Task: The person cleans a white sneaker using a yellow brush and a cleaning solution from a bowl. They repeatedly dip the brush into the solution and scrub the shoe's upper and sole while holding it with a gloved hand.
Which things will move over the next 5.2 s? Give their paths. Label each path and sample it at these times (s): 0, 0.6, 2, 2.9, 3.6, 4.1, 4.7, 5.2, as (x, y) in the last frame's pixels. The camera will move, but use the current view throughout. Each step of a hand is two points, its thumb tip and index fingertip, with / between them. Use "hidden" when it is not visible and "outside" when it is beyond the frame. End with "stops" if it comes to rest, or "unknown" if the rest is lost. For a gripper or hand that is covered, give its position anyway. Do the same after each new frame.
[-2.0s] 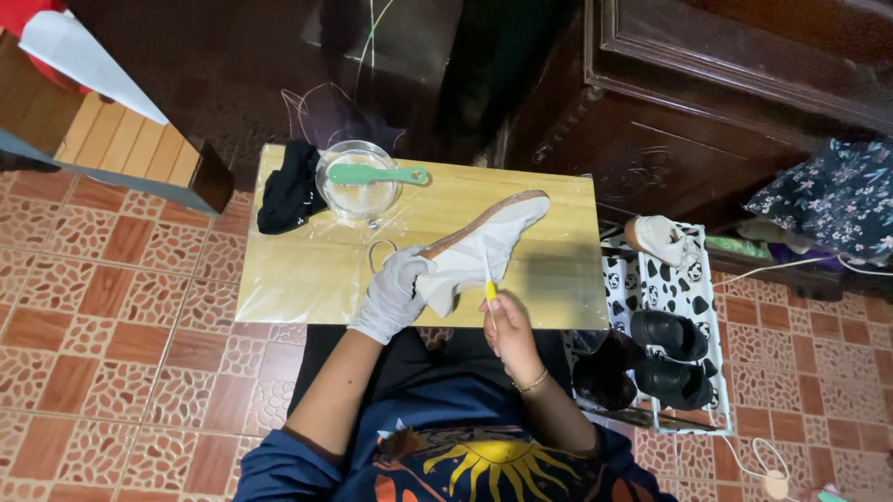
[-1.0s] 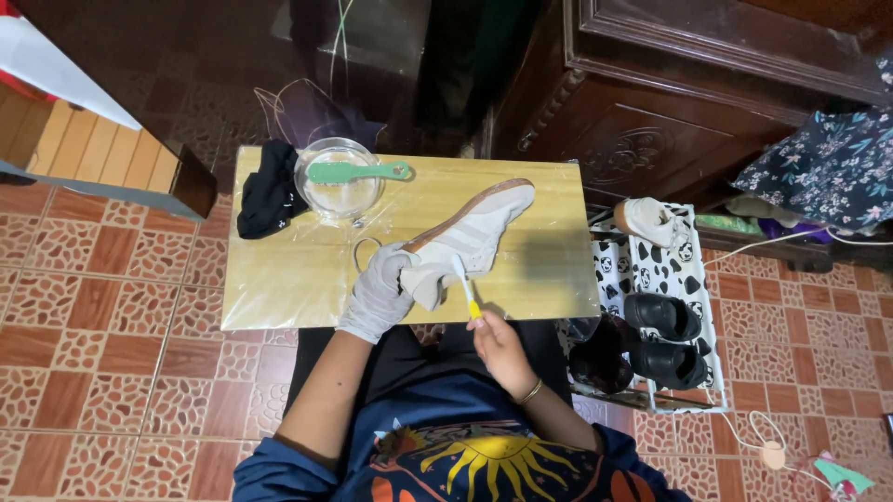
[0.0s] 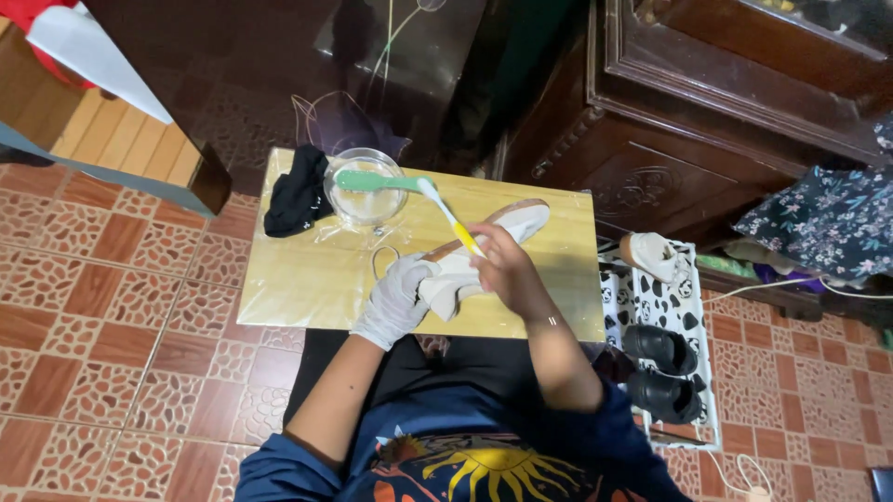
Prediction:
white sneaker with brown sole: (469, 261) (486, 263) (484, 260) (479, 252) (473, 245) (475, 245) (469, 244) (456, 244)
yellow and white toothbrush: (456, 224) (469, 324) (473, 306) (517, 303) (515, 293) (502, 303) (459, 216) (439, 187)
left hand: (448, 285)/(440, 272) (445, 285)/(440, 274) (446, 291)/(437, 252) (456, 294)/(442, 240) (443, 294)/(419, 242) (444, 292)/(422, 241) (440, 292)/(416, 244) (446, 295)/(426, 245)
right hand: (476, 260)/(472, 227) (480, 353)/(473, 342) (485, 326)/(474, 300) (528, 325)/(520, 302) (520, 318)/(518, 289) (507, 323)/(505, 295) (479, 243)/(478, 220) (456, 215)/(453, 190)

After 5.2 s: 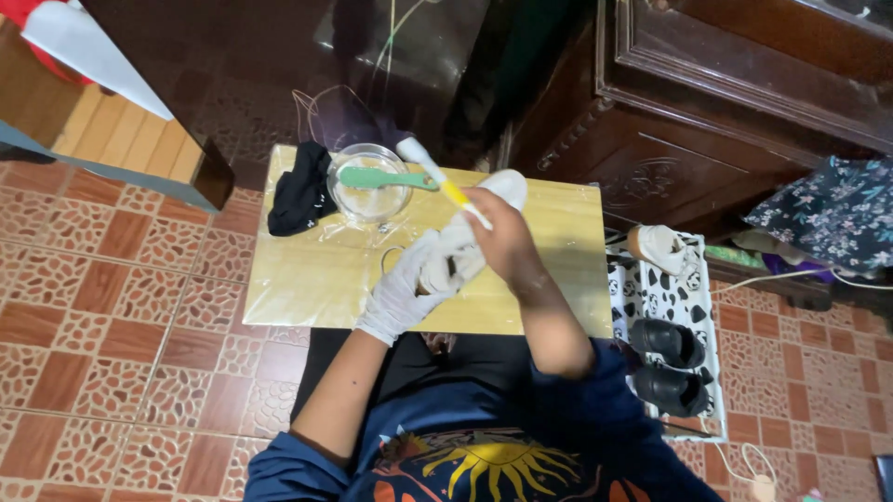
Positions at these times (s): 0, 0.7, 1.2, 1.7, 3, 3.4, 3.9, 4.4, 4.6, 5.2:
white sneaker with brown sole: (463, 241) (465, 256) stops
yellow and white toothbrush: (445, 184) (505, 292) (509, 273) (480, 284) (500, 289) (497, 275) (465, 229) (407, 196) (439, 194) (479, 314)
left hand: (453, 293)/(432, 243) (434, 292)/(427, 258) (421, 285)/(404, 254) (422, 278)/(407, 250) (422, 284)/(407, 250) (421, 278)/(409, 252) (423, 279)/(409, 253) (430, 280)/(409, 248) stops
right hand: (463, 213)/(460, 187) (509, 314)/(500, 282) (518, 298)/(512, 269) (493, 308)/(484, 280) (509, 312)/(502, 281) (505, 298)/(498, 267) (484, 259)/(475, 230) (437, 205)/(424, 202) (464, 215)/(454, 194) (496, 338)/(485, 316)

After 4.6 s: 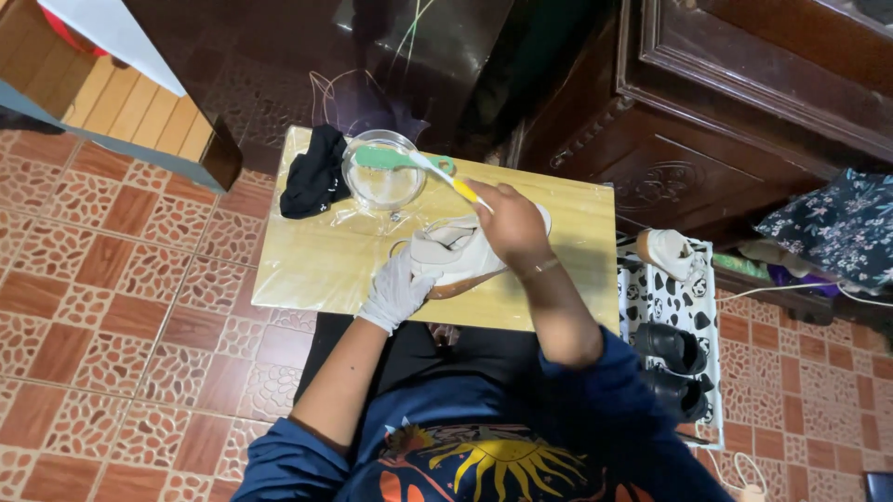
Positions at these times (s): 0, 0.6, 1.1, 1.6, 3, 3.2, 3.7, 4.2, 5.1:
yellow and white toothbrush: (453, 183) (488, 306) (487, 289) (523, 253) (485, 278) (505, 261) (528, 265) (540, 273) (535, 272)
right hand: (478, 206)/(468, 184) (503, 331)/(493, 308) (498, 307)/(487, 284) (534, 276)/(527, 248) (498, 301)/(486, 276) (516, 287)/(507, 260) (537, 289)/(533, 260) (545, 298)/(544, 283) (547, 299)/(540, 273)

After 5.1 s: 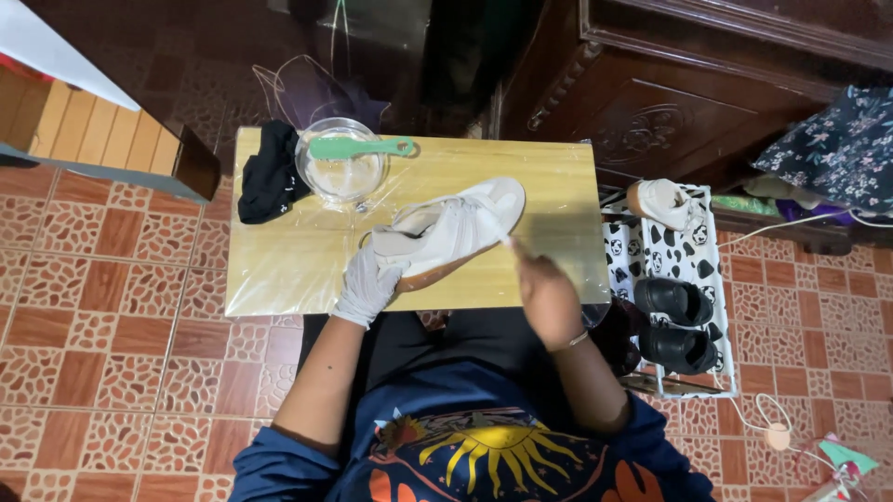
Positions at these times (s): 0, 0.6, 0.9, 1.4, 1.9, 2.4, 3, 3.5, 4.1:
yellow and white toothbrush: (509, 243) (513, 244) (531, 243) (519, 252) (523, 241) (412, 180) (397, 164) (498, 252) (448, 284)
left hand: (407, 260)/(385, 226) (414, 264)/(394, 227) (425, 267)/(404, 225) (421, 268)/(403, 227) (425, 274)/(407, 231) (431, 276)/(416, 229) (428, 276)/(416, 234) (439, 274)/(419, 218) (438, 265)/(415, 223)
right hand: (525, 269)/(515, 243) (524, 271)/(518, 244) (536, 264)/(531, 246) (526, 278)/(524, 275) (535, 266)/(526, 236) (444, 213)/(431, 184) (423, 178)/(412, 167) (508, 281)/(506, 256) (470, 309)/(454, 287)

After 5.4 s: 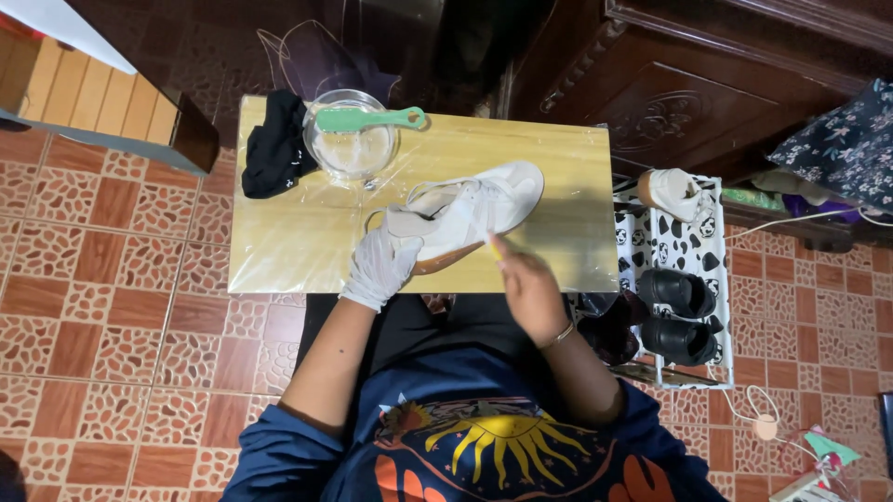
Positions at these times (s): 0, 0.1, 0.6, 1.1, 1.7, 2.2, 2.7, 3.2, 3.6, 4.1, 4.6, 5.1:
yellow and white toothbrush: (494, 244) (491, 231) (487, 233) (467, 256) (462, 273) (505, 255) (526, 241) (499, 224) (517, 227) (519, 247) (532, 179) (410, 152)
left hand: (433, 234)/(411, 214) (432, 232)/(409, 214) (425, 238)/(402, 215) (427, 234)/(405, 214) (429, 231)/(403, 220) (432, 233)/(405, 217) (432, 240)/(406, 217) (436, 241)/(412, 213) (438, 243)/(415, 210) (440, 248)/(421, 210) (436, 257)/(422, 212) (437, 272)/(432, 211)
right hand: (495, 259)/(485, 231) (500, 253)/(489, 223) (496, 256)/(486, 224) (476, 276)/(462, 241) (477, 295)/(465, 271) (506, 274)/(499, 259) (532, 261)/(528, 235) (509, 249)/(502, 216) (527, 251)/(522, 218) (526, 269)/(520, 235) (539, 223)/(547, 194) (437, 169)/(424, 151)

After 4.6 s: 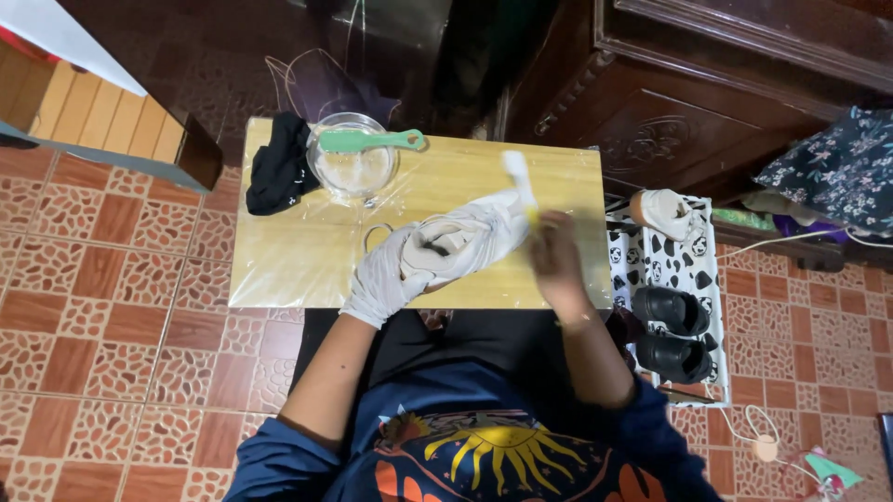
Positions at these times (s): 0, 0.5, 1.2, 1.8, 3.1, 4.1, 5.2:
yellow and white toothbrush: (527, 199) (410, 174) (536, 251) (546, 246) (530, 250) (539, 268) (472, 171)
left hand: (434, 274)/(421, 230) (436, 289)/(431, 230) (455, 294)/(450, 237) (457, 297)/(452, 240) (461, 299)/(456, 245) (460, 296)/(450, 247) (450, 296)/(443, 247)
right hand: (535, 241)/(542, 213) (436, 189)/(424, 172) (549, 275)/(540, 250) (551, 264)/(546, 248) (540, 273)/(534, 244) (545, 290)/(542, 264) (491, 203)/(479, 170)

